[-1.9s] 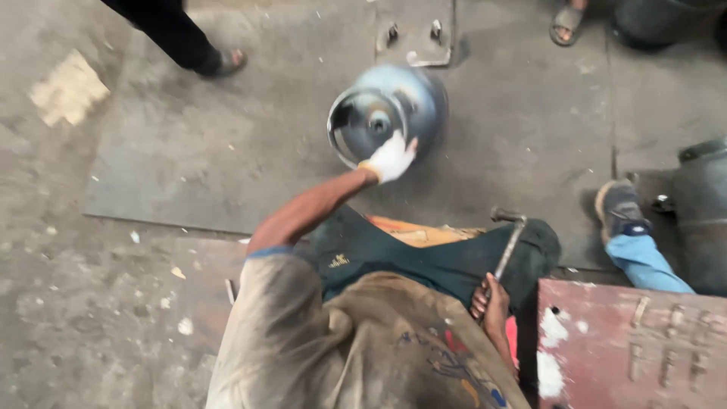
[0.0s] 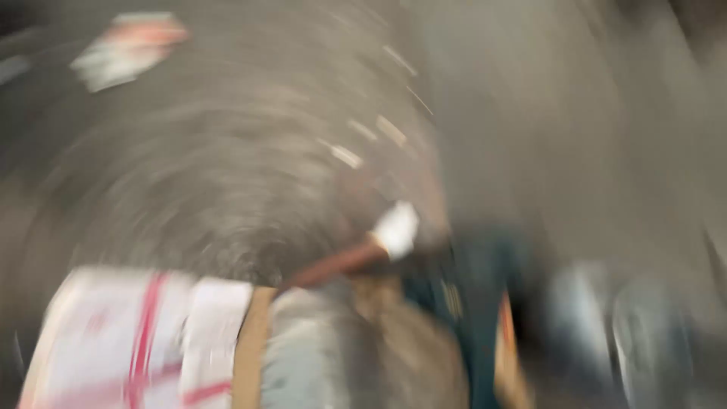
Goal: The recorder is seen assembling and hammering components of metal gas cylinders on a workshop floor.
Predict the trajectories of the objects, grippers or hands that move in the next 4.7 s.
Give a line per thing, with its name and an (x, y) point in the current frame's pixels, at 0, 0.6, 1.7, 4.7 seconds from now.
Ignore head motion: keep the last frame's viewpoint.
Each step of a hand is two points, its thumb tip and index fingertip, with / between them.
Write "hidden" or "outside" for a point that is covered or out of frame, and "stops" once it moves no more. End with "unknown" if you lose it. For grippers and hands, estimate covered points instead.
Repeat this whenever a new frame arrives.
steel gas cylinder with ring handle: (613, 335) (615, 263) (558, 39) (558, 39)
hammer: hidden (619, 343) outside outside
small metal stamping punch: hidden (636, 270) (642, 251) (395, 175)
left hand: (408, 234)/(410, 226) (626, 266)/(642, 261) (622, 252)/(637, 252) (467, 266)/(479, 252)

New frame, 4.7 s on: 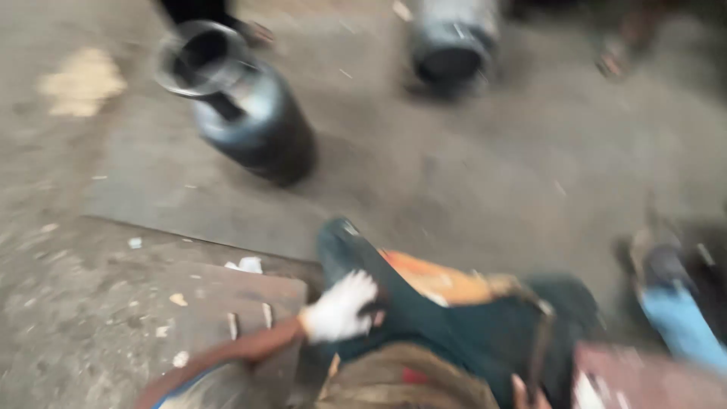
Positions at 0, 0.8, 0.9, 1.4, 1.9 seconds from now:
hammer: (538, 347) (491, 357) stops
left hand: (378, 318)/(373, 297) (380, 372)/(387, 362) stops
right hand: (508, 386)/(520, 394) (482, 396)/(490, 397) stops

